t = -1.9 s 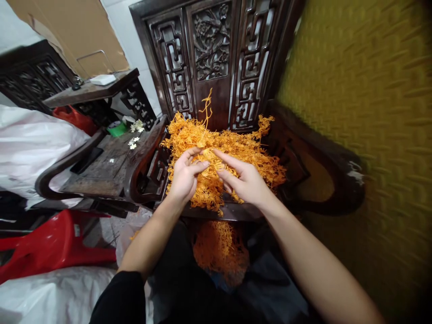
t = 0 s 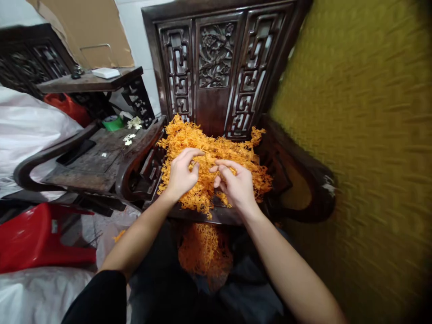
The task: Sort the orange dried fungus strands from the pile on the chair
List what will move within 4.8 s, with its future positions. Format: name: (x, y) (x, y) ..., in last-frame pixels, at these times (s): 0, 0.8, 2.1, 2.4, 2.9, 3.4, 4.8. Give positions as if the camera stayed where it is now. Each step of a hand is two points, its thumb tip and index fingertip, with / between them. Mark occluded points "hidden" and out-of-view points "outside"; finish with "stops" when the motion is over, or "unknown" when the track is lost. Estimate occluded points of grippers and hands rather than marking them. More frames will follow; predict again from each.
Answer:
orange branching stem: (203, 157) (183, 149) (207, 163) (213, 160) (187, 137) (207, 133) (225, 148)
left hand: (195, 165)/(205, 156) (181, 155)/(188, 152) (210, 158)/(207, 151) (211, 163)/(209, 155) (178, 143)/(173, 138) (173, 129)/(191, 95) (206, 137)/(213, 147)
right hand: (220, 163)/(217, 164) (207, 182)/(214, 190) (204, 176)/(203, 178) (204, 169)/(206, 175) (195, 195)/(195, 197) (221, 173)/(216, 168) (217, 171)/(213, 162)

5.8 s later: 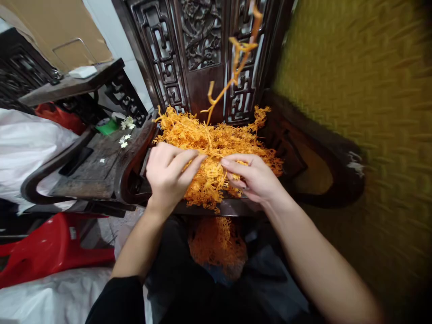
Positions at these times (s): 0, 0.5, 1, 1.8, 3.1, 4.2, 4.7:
orange branching stem: (209, 135) (200, 150) (183, 141) (188, 140) (155, 122) (188, 132) (166, 131)
left hand: (202, 159)/(198, 153) (201, 158)/(204, 158) (194, 150)/(189, 149) (203, 155)/(209, 148) (170, 134)/(172, 138) (192, 156)/(196, 151) (171, 141)/(174, 141)
right hand: (220, 162)/(222, 168) (215, 162)/(213, 167) (216, 160)/(219, 176) (209, 163)/(209, 169) (219, 178)/(220, 194) (216, 165)/(207, 179) (221, 166)/(215, 178)

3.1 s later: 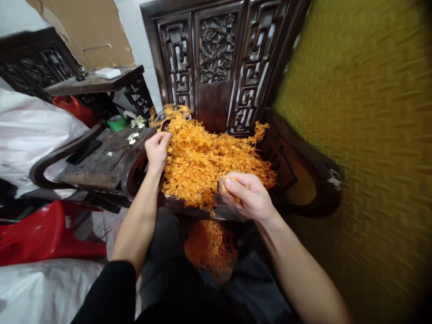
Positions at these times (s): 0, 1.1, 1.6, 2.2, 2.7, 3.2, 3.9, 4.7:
orange branching stem: (169, 124) (197, 136) (177, 133) (218, 157) (216, 150) (214, 155) (206, 151) (202, 156)
left hand: (180, 136)/(181, 140) (199, 157)/(203, 152) (181, 142)/(183, 143) (217, 160)/(214, 167) (222, 164)/(220, 160) (222, 171)/(214, 169) (202, 167)/(197, 171) (202, 164)/(204, 165)
right hand: (222, 175)/(221, 190) (219, 165)/(210, 177) (224, 166)/(217, 177) (224, 164)/(224, 151) (219, 162)/(226, 176) (217, 166)/(227, 178) (233, 166)/(233, 183) (214, 167)/(209, 171)

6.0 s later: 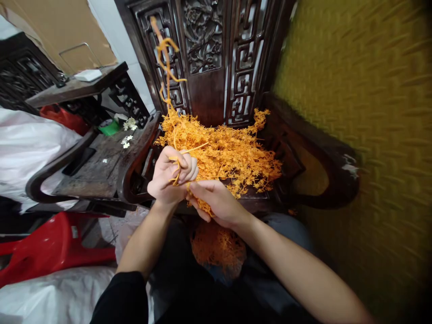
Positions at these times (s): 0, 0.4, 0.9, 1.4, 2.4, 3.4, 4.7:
orange branching stem: (175, 140) (171, 145) (159, 139) (150, 134) (162, 139) (176, 148) (206, 166)
handful of small orange bits: (204, 206) (203, 214) (207, 206) (197, 213) (228, 180) (188, 215) hidden
left hand: (179, 164)/(181, 167) (156, 141)/(156, 142) (143, 136)/(146, 140) (112, 150)/(130, 161) (111, 146)/(130, 163) (131, 144)/(147, 164) (187, 155)/(189, 164)
right hand: (191, 182)/(192, 201) (184, 204)/(195, 223) (194, 200)/(181, 186) (193, 201)/(176, 208) (223, 161)/(216, 156) (174, 202)/(177, 218) unknown

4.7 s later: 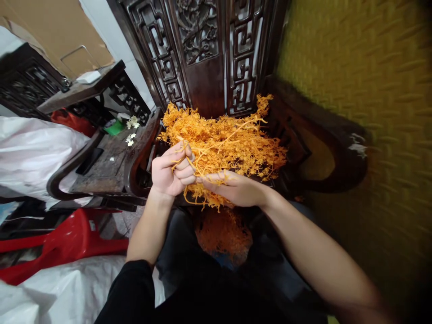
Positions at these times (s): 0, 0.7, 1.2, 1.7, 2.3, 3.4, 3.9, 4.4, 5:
orange branching stem: (203, 155) (188, 164) (243, 248) hidden hidden hidden hidden hidden hidden
left hand: (184, 146)/(185, 154) (168, 169)/(168, 171) (251, 260)/(241, 259) (254, 192)/(235, 150) (228, 160)/(223, 171) (170, 167)/(176, 184) (137, 208)/(133, 201) (168, 189)/(173, 184) (226, 182)/(228, 181)

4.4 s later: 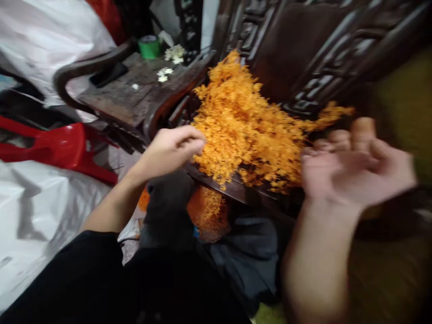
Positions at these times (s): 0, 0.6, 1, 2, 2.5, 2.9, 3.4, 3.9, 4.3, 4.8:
long bunch of orange strands: hidden (283, 150) (281, 156) hidden hidden (299, 153) (283, 168) stops
bushy orange sprig: hidden hidden hidden hidden hidden hidden hidden (262, 138) (341, 66) outside
left hand: (200, 147)/(203, 145) (240, 171)/(242, 172) (226, 156)/(231, 159) (247, 148)/(241, 143) (245, 118)/(238, 119) (235, 148)/(234, 139) (227, 154)/(229, 151) (241, 134)/(236, 126) (231, 143)/(236, 125) (231, 155)/(237, 142)
right hand: (367, 145)/(359, 127) (273, 173)/(269, 168) (264, 190)/(256, 180) unknown

